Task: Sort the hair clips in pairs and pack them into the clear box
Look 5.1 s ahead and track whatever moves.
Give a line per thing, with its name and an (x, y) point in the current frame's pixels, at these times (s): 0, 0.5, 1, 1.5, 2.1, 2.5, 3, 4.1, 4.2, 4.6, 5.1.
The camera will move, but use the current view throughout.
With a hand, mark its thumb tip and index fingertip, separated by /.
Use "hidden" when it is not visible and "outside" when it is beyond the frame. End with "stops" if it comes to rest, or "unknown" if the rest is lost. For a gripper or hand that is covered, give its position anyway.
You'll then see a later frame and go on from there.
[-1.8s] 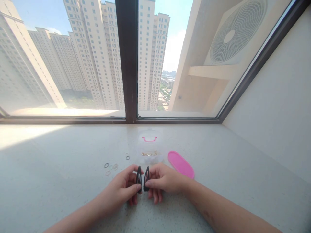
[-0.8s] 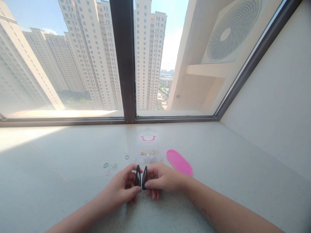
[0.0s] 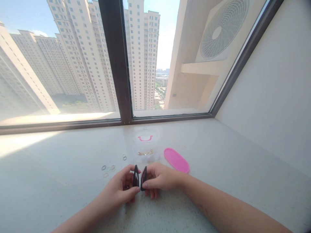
left hand: (143, 188)/(140, 176) (142, 193)/(141, 175) (142, 194)/(140, 182) (142, 191)/(141, 180) (141, 184)/(138, 184) (140, 183)/(138, 185) (141, 184)/(138, 186) (142, 186)/(137, 188) stops
right hand: (142, 189)/(142, 188) (144, 194)/(141, 190) (149, 208)/(144, 192) (145, 199)/(143, 191) (141, 190)/(145, 192) (143, 191)/(146, 192) (144, 191)/(145, 191) (145, 195)/(142, 192) (145, 195)/(142, 192) (144, 194)/(143, 191) (143, 192)/(144, 191)

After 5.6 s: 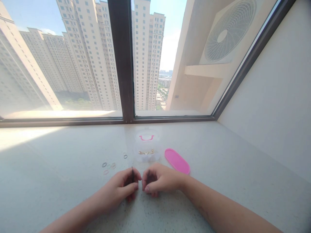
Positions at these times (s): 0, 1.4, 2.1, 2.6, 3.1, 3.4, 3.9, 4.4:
black snap hair clip: (147, 181) (147, 174) (146, 174) (146, 174) (145, 175) stops
left hand: (141, 185)/(141, 183) (141, 179)/(142, 176) (140, 179)/(141, 176) (138, 179)/(140, 177) (137, 179)/(141, 176) (137, 180)/(141, 177) (137, 179)/(141, 176) (137, 173)/(140, 174)
right hand: (146, 194)/(144, 191) (146, 181)/(138, 183) (144, 181)/(141, 176) (147, 182)/(142, 176) (144, 184)/(141, 180) stops

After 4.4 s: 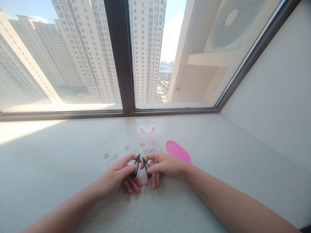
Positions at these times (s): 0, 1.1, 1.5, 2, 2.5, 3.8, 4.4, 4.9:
black snap hair clip: (136, 166) (136, 169) (136, 166) (136, 164) (132, 159) (128, 163) (130, 163) (132, 165)
black snap hair clip: (147, 168) (147, 170) (147, 168) (150, 159) stops
left hand: (139, 164)/(141, 165) (139, 165)/(141, 166) (140, 164)/(140, 165) (139, 164)/(140, 169) (137, 161)/(143, 162) (130, 158)/(141, 156) (132, 159)/(142, 155) (139, 163)/(142, 161)
right hand: (147, 172)/(142, 169) (145, 172)/(142, 170) (145, 170)/(143, 168) (150, 168)/(142, 165) (151, 165)/(141, 160) (151, 166)/(142, 162) (150, 165)/(141, 162) (150, 166)/(145, 168)

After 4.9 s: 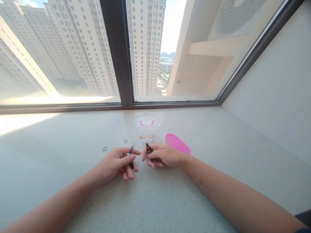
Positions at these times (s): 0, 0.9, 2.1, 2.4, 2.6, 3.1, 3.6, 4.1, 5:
black snap hair clip: (131, 157) (133, 159) (134, 161) stops
black snap hair clip: (149, 150) (147, 153) (146, 157) (146, 155) (146, 158) (146, 164) (145, 164) (146, 163) (145, 162)
left hand: (137, 155)/(141, 154) (138, 156)/(138, 156) (140, 158)/(140, 158) (140, 158)/(140, 160) (140, 159)/(141, 161) (140, 159)/(141, 161) (140, 159)/(140, 160) (139, 163)/(141, 159) (140, 161)/(141, 162)
right hand: (149, 158)/(144, 160) (146, 155)/(143, 153) (142, 158)/(142, 159) (142, 158)/(143, 159) (142, 162)/(144, 162) (146, 172)/(146, 169) (145, 168)/(141, 168) (146, 168)/(142, 164) (145, 166)/(143, 161)

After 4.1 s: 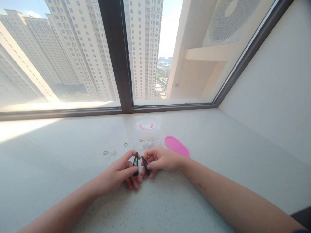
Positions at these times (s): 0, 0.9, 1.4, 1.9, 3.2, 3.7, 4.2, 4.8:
left hand: (140, 165)/(141, 162) (140, 164)/(141, 165) (139, 167)/(142, 165) (140, 168)/(141, 166) (139, 172)/(141, 159) (138, 172)/(140, 151) (139, 174)/(140, 151) (140, 174)/(140, 151)
right hand: (146, 170)/(142, 166) (145, 168)/(143, 164) (145, 167)/(143, 163) (145, 167)/(144, 164) (146, 175)/(143, 168) (145, 173)/(142, 168) (145, 173)/(141, 166) (145, 175)/(142, 159)

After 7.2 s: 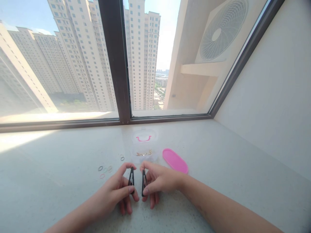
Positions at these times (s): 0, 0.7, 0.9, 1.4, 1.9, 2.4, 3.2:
left hand: (137, 184)/(134, 170) (135, 185)/(135, 173) (136, 186)/(136, 173) (136, 186)/(136, 173) (138, 185)/(136, 175) (141, 188)/(139, 183) (142, 189)/(143, 188)
right hand: (143, 198)/(142, 177) (144, 197)/(141, 178) (143, 198)/(140, 179) (144, 199)/(140, 180) (144, 201)/(139, 180) (143, 200)/(139, 182) (143, 203)/(137, 186)

